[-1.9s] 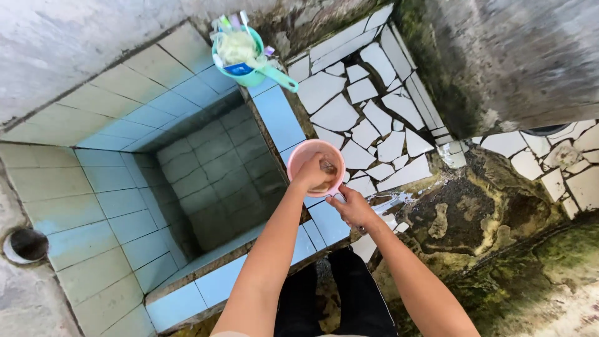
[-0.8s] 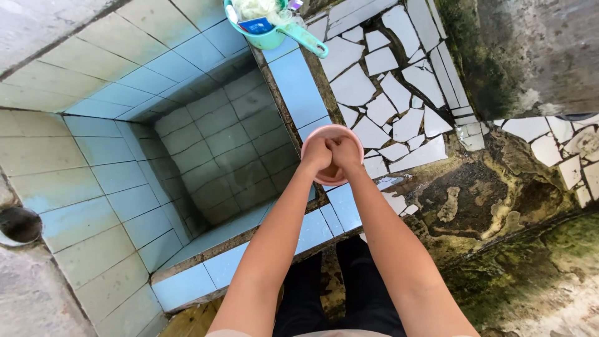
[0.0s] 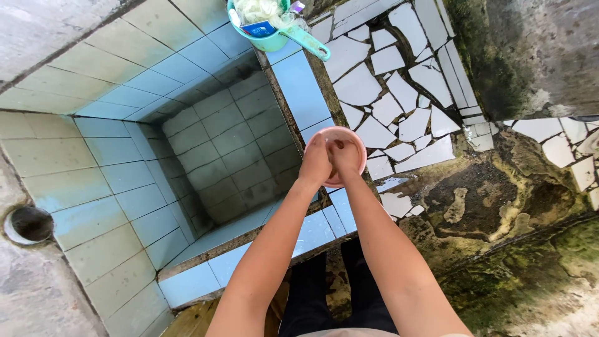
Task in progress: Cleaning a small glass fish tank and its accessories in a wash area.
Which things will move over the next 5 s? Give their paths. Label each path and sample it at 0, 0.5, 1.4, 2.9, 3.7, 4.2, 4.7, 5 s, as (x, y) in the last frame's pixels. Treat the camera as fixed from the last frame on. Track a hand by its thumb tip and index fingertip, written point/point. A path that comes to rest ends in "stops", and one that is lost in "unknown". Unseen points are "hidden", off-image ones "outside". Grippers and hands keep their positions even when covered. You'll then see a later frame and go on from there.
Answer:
left hand: (323, 153)/(322, 139) (310, 153)/(306, 146) (309, 144)/(305, 141) stops
right hand: (329, 142)/(334, 139) (315, 161)/(332, 137) (318, 149)/(326, 146) (323, 143)/(325, 140) (323, 146)/(322, 142) (318, 141)/(319, 139) (318, 140)/(322, 144) (325, 137)/(321, 142)

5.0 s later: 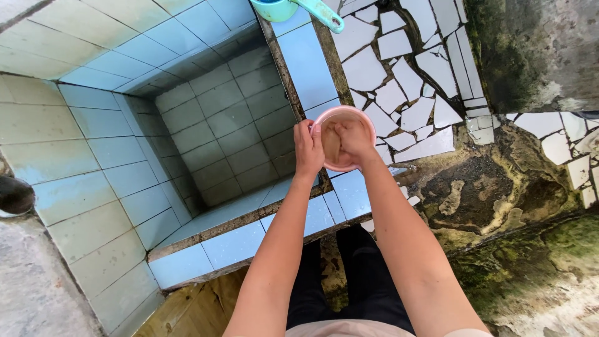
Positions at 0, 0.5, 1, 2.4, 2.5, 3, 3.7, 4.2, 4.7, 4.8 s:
pink plastic water dipper: (343, 139) (345, 140) (330, 126) stops
small beige filter sponge: (331, 142) (332, 139) (384, 139) (385, 131) (376, 129) (341, 138) (328, 132) (329, 132) stops
left hand: (317, 125)/(313, 123) (320, 127)/(316, 123) (387, 147)/(376, 129) (378, 134)/(375, 135) (371, 133)/(367, 134) (348, 144)/(341, 132) (340, 112)/(335, 117) (339, 116)/(339, 114) (342, 103)/(341, 112) (340, 99)/(343, 110)
right hand: (336, 121)/(331, 126) (334, 127)/(339, 122) (413, 124)/(390, 125) (416, 121)/(397, 126) (395, 126)/(387, 122) (368, 121)/(349, 127) (382, 127)/(373, 127) (380, 128)/(371, 129) (363, 123)/(362, 121) (360, 122)/(361, 115)

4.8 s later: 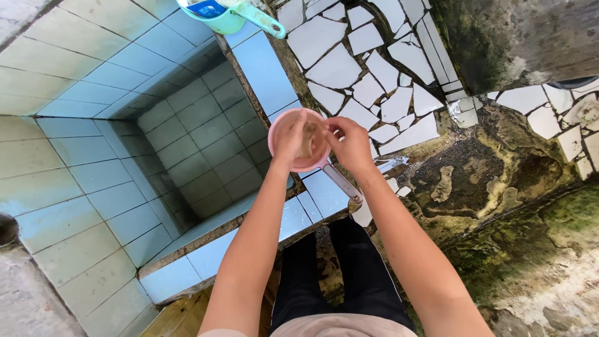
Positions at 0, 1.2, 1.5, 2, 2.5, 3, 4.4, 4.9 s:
left hand: (305, 112)/(312, 121) (312, 131)/(308, 119) (309, 131)/(305, 129) (308, 139)/(306, 133) (311, 142)/(309, 139) (319, 140)/(316, 141) (308, 137)/(310, 139) (309, 137)/(312, 139)
right hand: (326, 132)/(326, 125) (336, 120)/(339, 135) (329, 135)/(334, 144) (327, 137)/(329, 146) (328, 137)/(330, 148) (330, 137)/(330, 150) (329, 146)/(332, 153) (312, 160)/(316, 171)

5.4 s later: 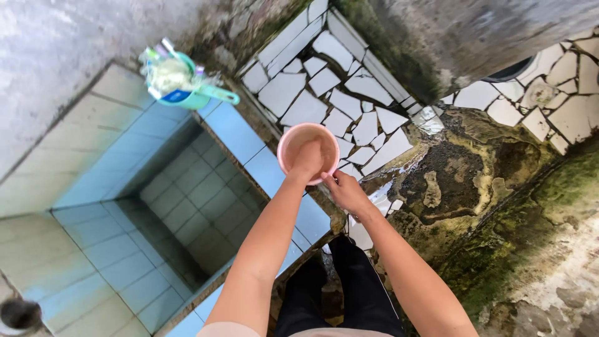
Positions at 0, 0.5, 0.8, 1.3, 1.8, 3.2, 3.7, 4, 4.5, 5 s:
pink plastic water dipper: (308, 154) (315, 147) (328, 140) (392, 86) (432, 16) (405, 63) (399, 74) (395, 76) (396, 75) (371, 73)
small beige filter sponge: hidden hidden (331, 146) (319, 124) (348, 86) (336, 119) (337, 117) (338, 115) (339, 113) (316, 133)
left hand: (319, 151)/(321, 147) (324, 148)/(325, 150) (332, 122)/(335, 124) (303, 102)/(323, 100) (341, 94)/(346, 71) (340, 89)/(332, 102) (334, 86)/(337, 106) (340, 83)/(338, 107) (328, 80)/(356, 94) (300, 111)/(333, 111)
right hand: (322, 174)/(325, 181) (327, 172)/(329, 176) (335, 168)/(338, 171) (373, 125)/(389, 126) (402, 63)/(422, 77) (386, 103)/(399, 101) (383, 112)/(394, 110) (381, 113)/(391, 109) (380, 113)/(390, 111) (360, 111)/(367, 111)

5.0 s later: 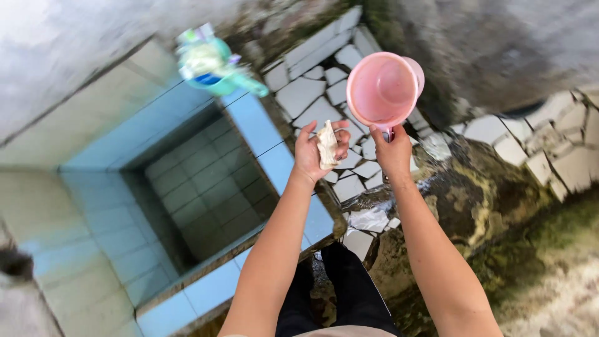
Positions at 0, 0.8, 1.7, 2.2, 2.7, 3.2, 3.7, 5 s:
pink plastic water dipper: (385, 90) (224, 154) (208, 187) (343, 113) (405, 94) (410, 88) (403, 85) (450, 85)
small beige filter sponge: (327, 145) (178, 249) (185, 240) (315, 165) (360, 153) (354, 151) (351, 144) hidden
left hand: (312, 122)/(346, 125) (172, 252)/(170, 244) (183, 234)/(174, 220) (319, 154)/(319, 158) (372, 148)/(365, 130) (355, 133)/(359, 135) (350, 127)/(349, 127) (389, 93)/(388, 119)
right hand: (371, 126)/(379, 127) (246, 180)/(247, 169) (227, 215)/(233, 213) (335, 161)/(348, 156) (390, 140)/(406, 135) (399, 141)/(420, 134) (401, 142)/(421, 141) (421, 128)/(435, 129)

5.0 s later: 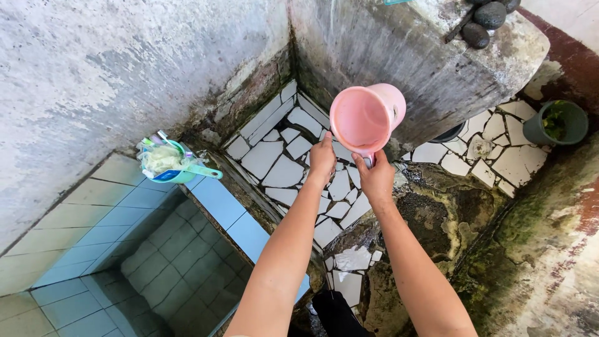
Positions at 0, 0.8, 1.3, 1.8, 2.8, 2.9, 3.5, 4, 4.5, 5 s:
pink plastic water dipper: (366, 118) (344, 131) (319, 144) (220, 237) (218, 251) (202, 256) (268, 256) (280, 259) (291, 254) (291, 254)
small beige filter sponge: hidden (315, 176) (285, 202) (178, 319) (148, 323) (154, 317) (270, 249) (270, 253) stops
left hand: (326, 132)/(331, 151) (309, 160)/(318, 157) (280, 192)/(280, 190) (138, 304)/(178, 285) (133, 319)/(141, 305) (143, 314)/(145, 305) (262, 242)/(262, 235) (270, 256)/(263, 243) (267, 256)/(258, 248) (270, 256)/(257, 245)
right hand: (354, 154)/(367, 152) (322, 172)/(327, 167) (293, 190)/(305, 186) (236, 269)/(246, 262) (234, 263)/(239, 264) (221, 272)/(227, 273) (290, 286)/(290, 278) (310, 264)/(309, 258) (288, 244)/(278, 245) (285, 241)/(284, 242)

